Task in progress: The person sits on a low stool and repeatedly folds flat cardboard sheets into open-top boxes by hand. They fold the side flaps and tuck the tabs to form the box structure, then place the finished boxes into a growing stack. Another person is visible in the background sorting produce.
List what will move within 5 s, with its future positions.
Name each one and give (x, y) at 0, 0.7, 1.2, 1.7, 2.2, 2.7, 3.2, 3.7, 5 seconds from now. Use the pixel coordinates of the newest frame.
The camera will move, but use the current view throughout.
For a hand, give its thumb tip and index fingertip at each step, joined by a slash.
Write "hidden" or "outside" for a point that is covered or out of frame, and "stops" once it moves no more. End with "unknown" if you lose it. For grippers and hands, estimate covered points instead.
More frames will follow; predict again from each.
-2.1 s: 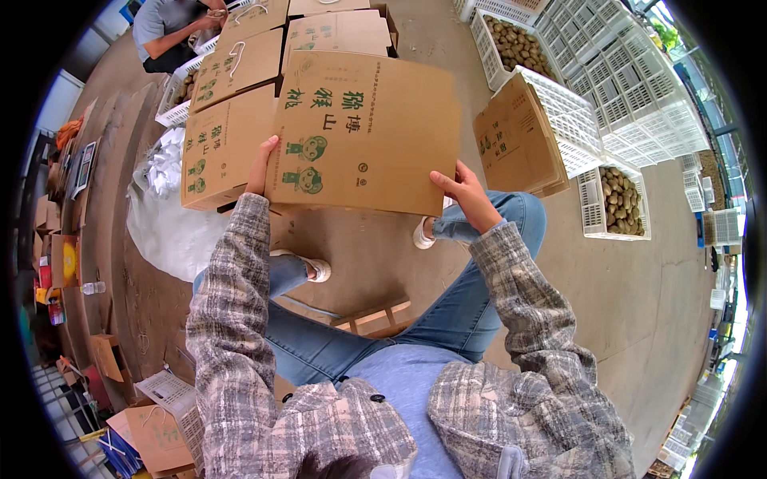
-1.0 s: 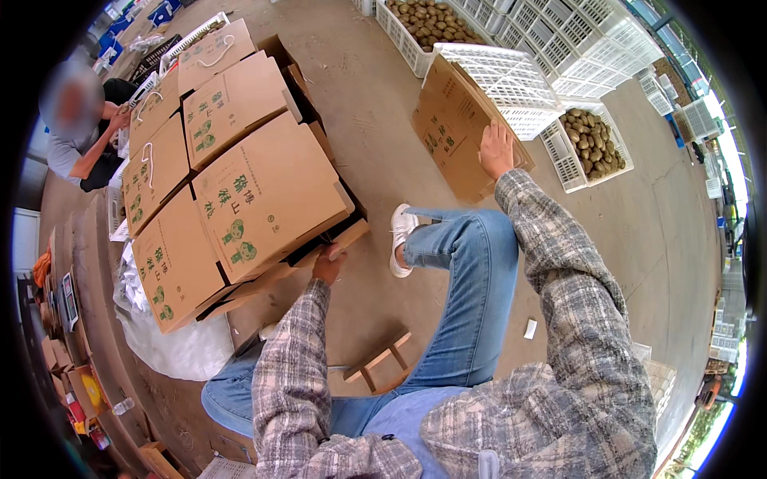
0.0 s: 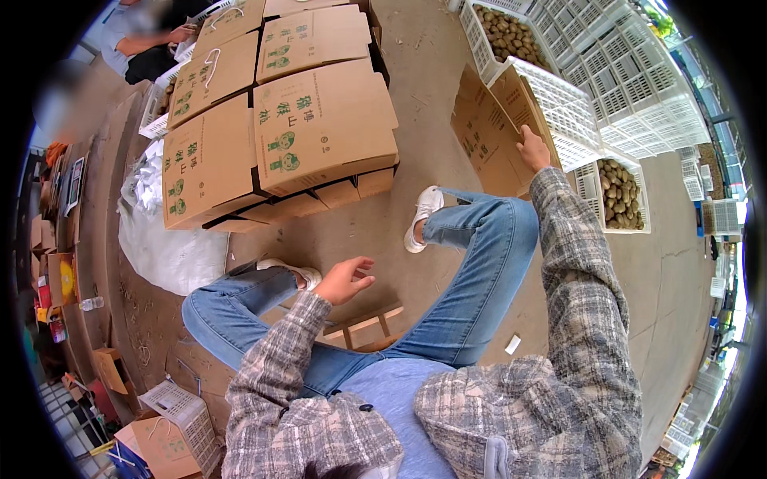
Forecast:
brown cardboard box with green print: (491, 135) (403, 116) (326, 260) (345, 241) (351, 242) (358, 253) (346, 249) (349, 249) (335, 251)
left hand: (373, 278)/(373, 261) (197, 192)/(210, 160) (236, 267)/(249, 263) (276, 232)/(283, 230) (306, 250)/(298, 233) (323, 271)/(322, 265) (343, 280)/(340, 278) (337, 277)/(333, 267) (315, 249)/(292, 227)
right hand: (521, 142)/(527, 135) (608, 132)/(607, 110) (408, 202)/(415, 170) (391, 225)/(388, 218) (367, 228)/(374, 227) (379, 235)/(383, 233) (349, 245)/(344, 227) (342, 258)/(330, 234) (337, 269)/(318, 242)

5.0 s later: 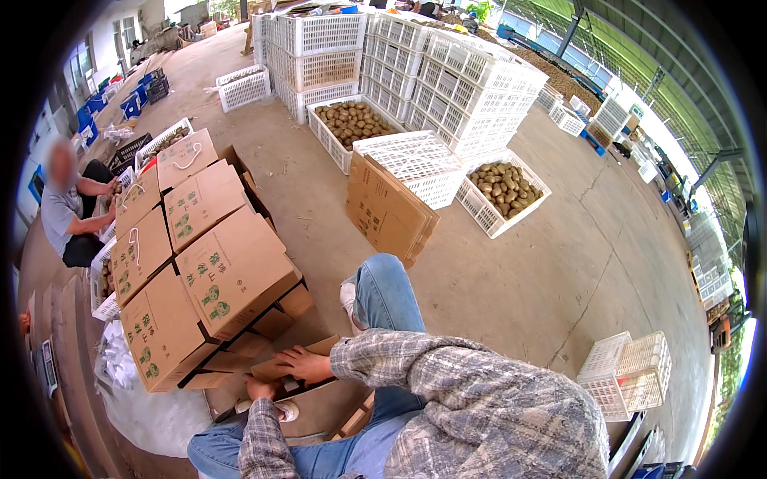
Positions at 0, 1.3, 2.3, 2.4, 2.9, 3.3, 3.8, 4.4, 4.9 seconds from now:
brown cardboard box with green print: (297, 371) (307, 357) (297, 354) (295, 352) (297, 354) (313, 372) (305, 363) stops
left hand: (281, 376)/(254, 366) (286, 374)/(265, 372) (286, 397)/(266, 376) (282, 384)/(274, 385) (284, 374)/(255, 379) (292, 381)/(273, 381) (288, 376)/(267, 394) (296, 381)/(289, 394) (297, 382)/(291, 389)
right hand: (303, 382)/(277, 366) (327, 343)/(344, 319) (328, 333)/(334, 308) (329, 331)/(330, 312) (316, 338)/(340, 314) (329, 356)/(343, 328) (321, 346)/(339, 324) (326, 351)/(339, 333) (329, 347)/(343, 330)

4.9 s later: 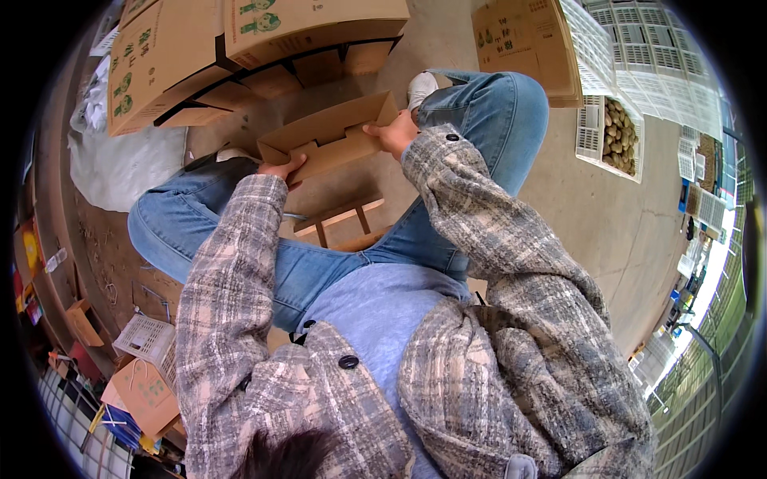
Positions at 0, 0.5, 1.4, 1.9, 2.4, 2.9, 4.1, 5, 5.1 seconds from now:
brown cardboard box with green print: (330, 135) (327, 134) (327, 124) (254, 106) (291, 14) outside (435, 13) stops
left hand: (303, 153)/(289, 157) (300, 145)/(273, 158) (310, 162)/(292, 102) (148, 189)/(150, 139) (158, 142)/(186, 102) (223, 107)/(248, 91) (328, 135)/(334, 130) (317, 139)/(322, 134) (311, 140)/(317, 135)
right hand: (363, 128)/(390, 118) (366, 121)/(390, 115) (361, 111)/(382, 110) (446, 60)/(431, 64) (467, 129)/(472, 75) (577, 5)/(591, 10) (532, 25)/(537, 23) (538, 46)/(542, 46) (546, 41)/(550, 41)

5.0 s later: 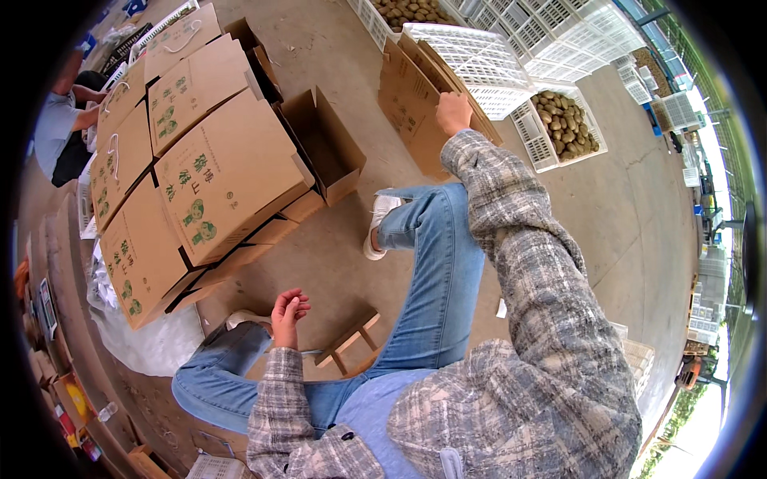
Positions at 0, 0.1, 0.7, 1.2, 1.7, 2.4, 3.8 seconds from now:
brown cardboard box with green print: (419, 110) (414, 108) (399, 47) (242, 326) (274, 293) (320, 319) (309, 267)
left hand: (292, 298)/(296, 291) (289, 301)/(293, 293) (238, 283)/(213, 258) (134, 356)/(115, 361) (210, 352)/(214, 335) (287, 299)/(295, 296) (288, 287)/(288, 264)
right hand: (437, 104)/(442, 102) (440, 96)/(445, 92) (580, 65)/(565, 42) (378, 189)/(397, 172) (358, 192)/(359, 173) (298, 330)/(288, 303) (352, 263)/(349, 258)

